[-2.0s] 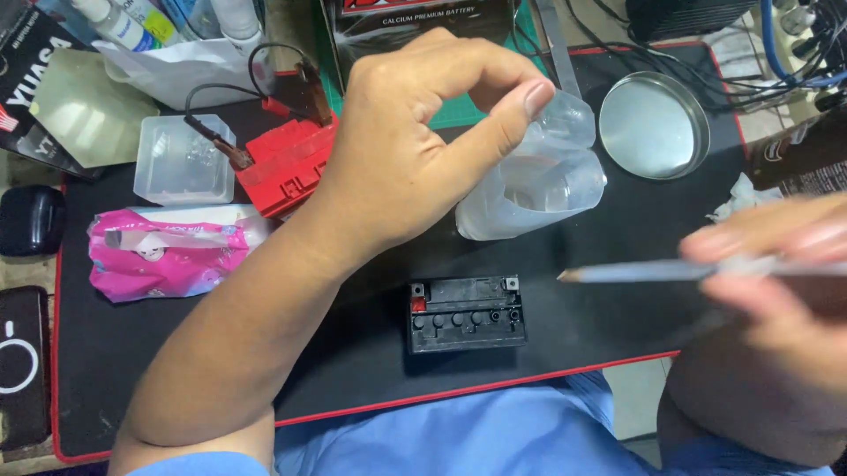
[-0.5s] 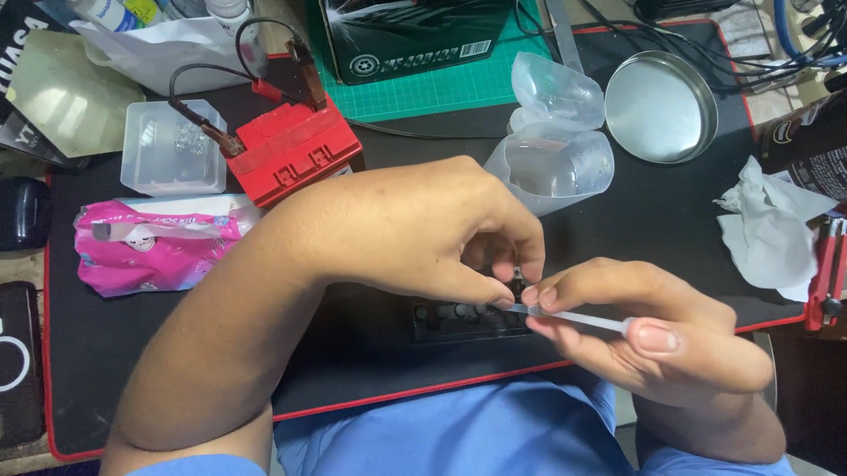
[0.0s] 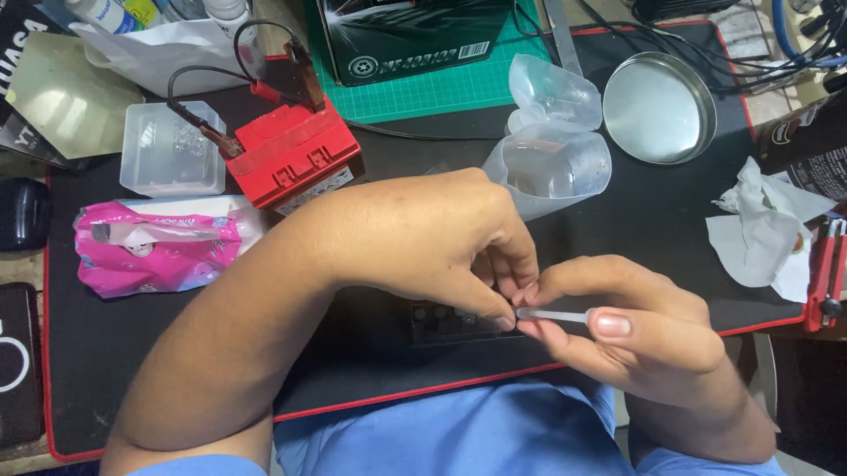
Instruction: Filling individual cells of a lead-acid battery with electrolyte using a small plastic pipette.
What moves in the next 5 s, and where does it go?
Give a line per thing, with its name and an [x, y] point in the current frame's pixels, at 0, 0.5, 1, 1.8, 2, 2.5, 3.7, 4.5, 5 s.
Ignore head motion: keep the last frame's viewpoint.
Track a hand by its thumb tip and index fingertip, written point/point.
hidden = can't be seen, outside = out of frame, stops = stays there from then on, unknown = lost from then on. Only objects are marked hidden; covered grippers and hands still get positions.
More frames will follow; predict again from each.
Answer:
small clear plastic syringe: [540, 313] [536, 312] [534, 313] [527, 312] [526, 311] [522, 313] [530, 316] [599, 110] [580, 101]
left hand: [508, 324]/[521, 303] [494, 264]/[511, 256] [496, 290]/[516, 292] [499, 249]/[501, 262] [501, 249]/[500, 258] [500, 248]/[501, 258] [492, 233]/[479, 249] [565, 130]/[565, 109] [573, 119]/[575, 102]
right hand: [539, 322]/[598, 318] [542, 320]/[599, 322] [539, 320]/[590, 325] [527, 322]/[570, 322] [524, 324]/[569, 323] [531, 329]/[558, 329] [541, 333]/[560, 329] [622, 72]/[668, 67] [585, 91]/[612, 87]

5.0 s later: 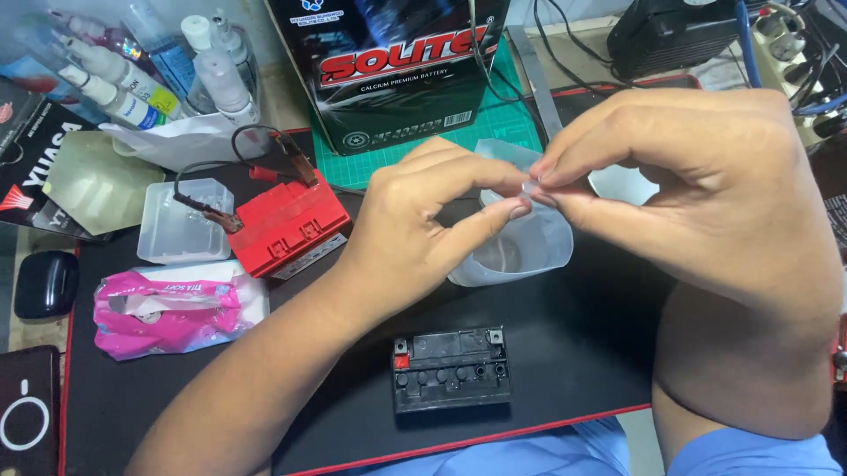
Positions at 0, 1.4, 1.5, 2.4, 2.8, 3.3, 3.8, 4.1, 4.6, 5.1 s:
right hand: [529, 186]/[550, 185] [544, 160]/[557, 166] [545, 158]/[559, 160] [553, 168]/[553, 153] [550, 159]/[561, 139] [546, 157]/[564, 118] [554, 146]/[577, 106] [561, 146]/[591, 100] [558, 142]/[596, 97] [561, 143]/[602, 98]

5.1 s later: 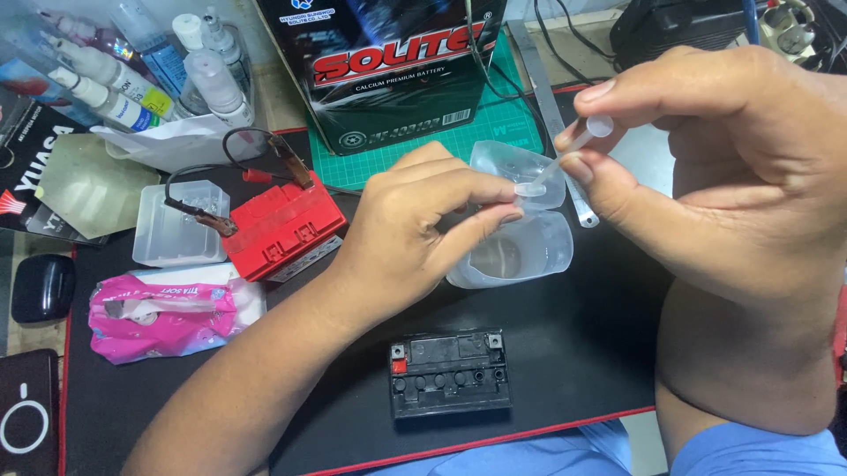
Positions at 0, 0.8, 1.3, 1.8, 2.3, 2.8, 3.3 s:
small clear plastic syringe: [533, 189] [533, 189] [534, 189] [527, 181] [525, 200] [712, 371] [558, 377]
left hand: [517, 214]/[517, 198] [518, 215]/[517, 200] [518, 216]/[520, 199] [510, 205]/[510, 169] [510, 218]/[476, 160] [489, 229]/[484, 230] [501, 240]/[497, 240]
right hand: [558, 146]/[601, 101] [559, 148]/[604, 102] [566, 145]/[614, 113] [522, 200]/[585, 83] [515, 212]/[637, 144] [670, 340]/[707, 328] [625, 364]/[684, 393]

